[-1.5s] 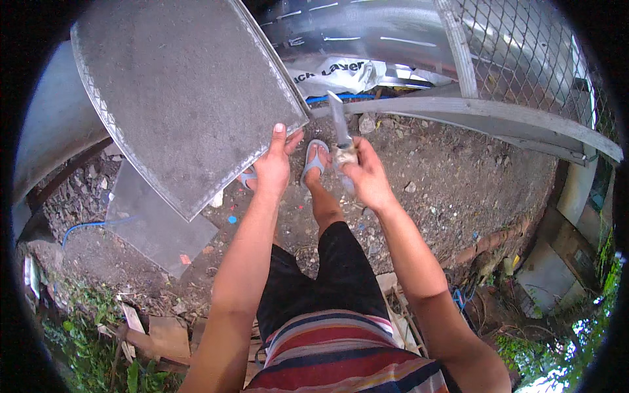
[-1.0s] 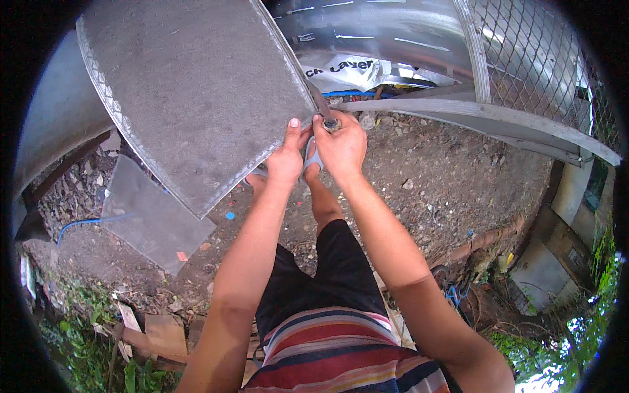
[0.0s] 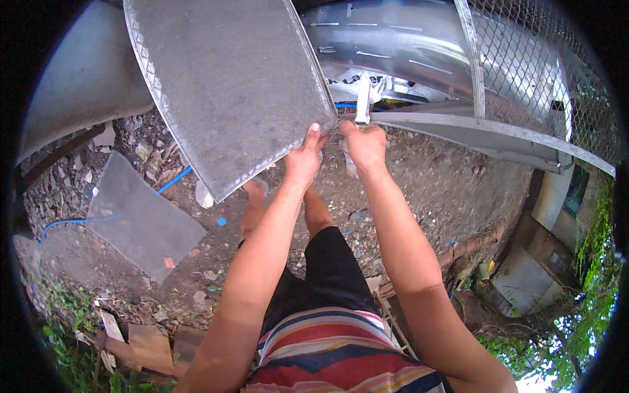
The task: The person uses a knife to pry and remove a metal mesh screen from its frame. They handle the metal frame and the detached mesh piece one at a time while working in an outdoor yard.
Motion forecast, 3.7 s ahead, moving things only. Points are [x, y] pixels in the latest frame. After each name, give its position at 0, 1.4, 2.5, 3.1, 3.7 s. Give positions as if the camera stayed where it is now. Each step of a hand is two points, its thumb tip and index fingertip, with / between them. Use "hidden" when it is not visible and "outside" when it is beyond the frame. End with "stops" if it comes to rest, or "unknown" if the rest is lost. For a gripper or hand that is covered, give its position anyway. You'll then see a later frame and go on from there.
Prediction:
knife with pale wrapped handle: [361, 120] [357, 109] [341, 102] [362, 77] hidden
gray fine mesh sheet: [231, 84] [232, 72] [226, 64] [239, 61] [235, 18]
small hinged metal grille panel: [231, 86] [234, 77] [228, 66] [240, 64] [235, 21]
left hand: [314, 124]/[315, 121] [316, 135]/[319, 137] [324, 114]/[323, 110] [327, 113]/[320, 111] [326, 124]/[325, 124]
right hand: [344, 124]/[346, 131] [334, 114]/[339, 120] [332, 112]/[345, 113] [345, 86]/[357, 95] unknown

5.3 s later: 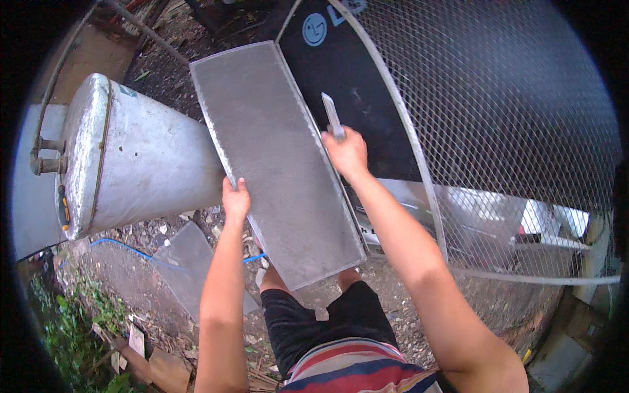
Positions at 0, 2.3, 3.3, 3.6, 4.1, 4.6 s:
knife with pale wrapped handle: [337, 130] hidden [308, 177] [116, 156] [70, 161] [70, 161]
gray fine mesh sheet: [273, 162] [285, 150] [278, 166] [277, 170] [278, 160] [285, 169]
small hinged metal grille panel: [273, 162] [288, 155] [280, 172] [278, 175] [281, 166] [287, 180]
left hand: [242, 180]/[230, 173] [257, 188]/[264, 192] [276, 212]/[284, 208] [286, 213]/[292, 208] [286, 212]/[295, 211] [278, 215]/[287, 212]

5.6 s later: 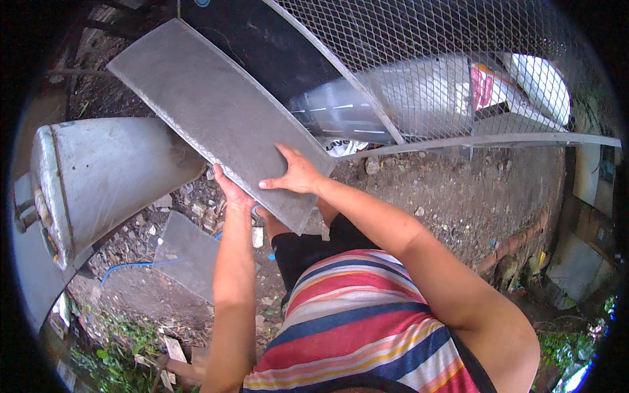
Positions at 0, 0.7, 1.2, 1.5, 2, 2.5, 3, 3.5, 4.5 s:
gray fine mesh sheet: [221, 113] [231, 115] [235, 107] [245, 94] [270, 92] [218, 78] [241, 68] [240, 70] outside
small hinged metal grille panel: [221, 118] [224, 126] [227, 125] [236, 140] [218, 135] [214, 133] [206, 122] [204, 122] [213, 110]
left hand: [213, 164]/[240, 146] [226, 157]/[239, 150] [227, 151]/[242, 142] [216, 160]/[231, 153] [194, 165]/[201, 167] [225, 160]/[226, 164] [200, 145]/[197, 149] [159, 88]/[159, 91] [195, 131]/[192, 139]
right hand: [262, 188]/[282, 144] [267, 180]/[271, 145] [259, 182]/[270, 144] [283, 134]/[285, 126] [304, 81]/[302, 71] [228, 155]/[220, 105] [180, 75]/[178, 67] [171, 77]/[182, 68] unknown

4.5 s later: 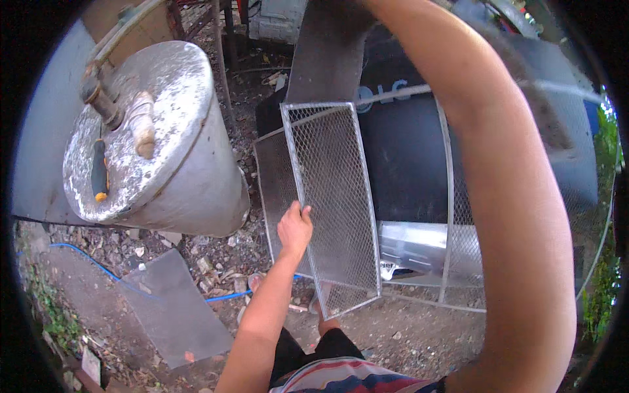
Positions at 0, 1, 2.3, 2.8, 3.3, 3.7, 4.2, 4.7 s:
gray fine mesh sheet: [329, 49] [492, 263] [401, 333] [409, 325] [411, 317] [411, 317] [397, 324] [393, 337]
small hinged metal grille panel: [334, 201] [375, 305] [391, 365] [416, 347] [439, 334] [427, 321] [438, 348] outside
large metal screen door frame: [447, 196] [409, 293] [416, 345] [421, 330] [431, 320] [416, 305] [426, 326] [409, 330]
left hand: [308, 208]/[299, 211] [356, 337]/[350, 331] [407, 352]/[408, 340] [422, 338]/[422, 326] [452, 320]/[458, 302] [435, 291]/[439, 281] [426, 342]/[432, 339] [426, 358]/[439, 353]
right hand: outside [532, 382]/[537, 378] outside [420, 382]/[424, 378] [409, 372]/[413, 366] outside/[399, 391] [445, 335]/[443, 326] [423, 327]/[419, 320]

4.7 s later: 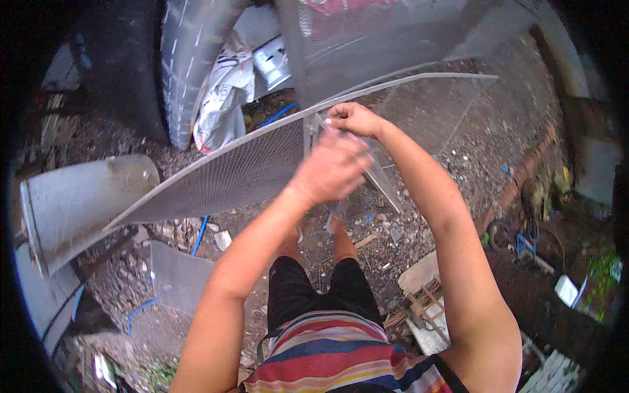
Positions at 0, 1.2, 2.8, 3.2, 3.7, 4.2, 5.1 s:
gray fine mesh sheet: [359, 162] [372, 192] [470, 275] [551, 226] outside hidden [193, 289]
large metal screen door frame: [310, 142] [330, 196] [340, 175] [341, 204] [296, 246] [271, 265] [275, 263]
left hand: [355, 173]/[364, 150] [351, 216]/[340, 186] [342, 194]/[331, 178] [351, 217]/[352, 192] [284, 253]/[257, 239] [275, 283]/[253, 266] [266, 283]/[246, 265]
right hand: [326, 124]/[323, 119] [351, 206]/[357, 200] [529, 295]/[528, 291] [608, 255]/[609, 247] unknown

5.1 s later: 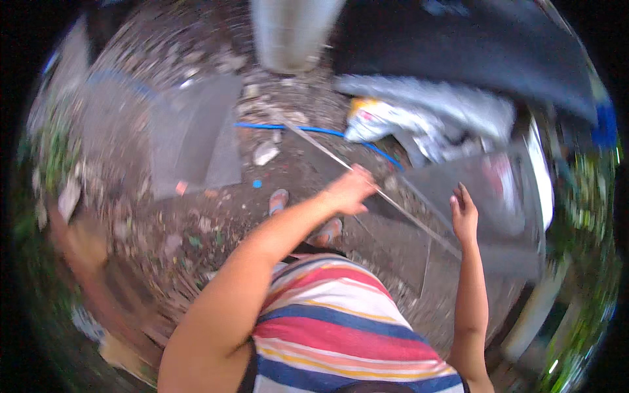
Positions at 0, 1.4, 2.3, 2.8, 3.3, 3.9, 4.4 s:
small hinged metal grille panel: [393, 246] [414, 258] [422, 262] [422, 262] [422, 262] [425, 237] [434, 256]
large metal screen door frame: [374, 206] [424, 224] [412, 222] [409, 227] [418, 230] [419, 230] [417, 243]
left hand: [361, 208]/[374, 186] [416, 231]/[418, 218] [408, 232]/[419, 223] [402, 240]/[419, 230] [403, 231]/[425, 218] [376, 209]/[356, 195] [347, 206]/[339, 196]
right hand: [449, 197]/[455, 183] [406, 274]/[408, 269] [485, 300]/[483, 297] [473, 192]/[485, 174] [431, 250]/[446, 230] [444, 256]/[446, 250] [442, 288]/[445, 279]

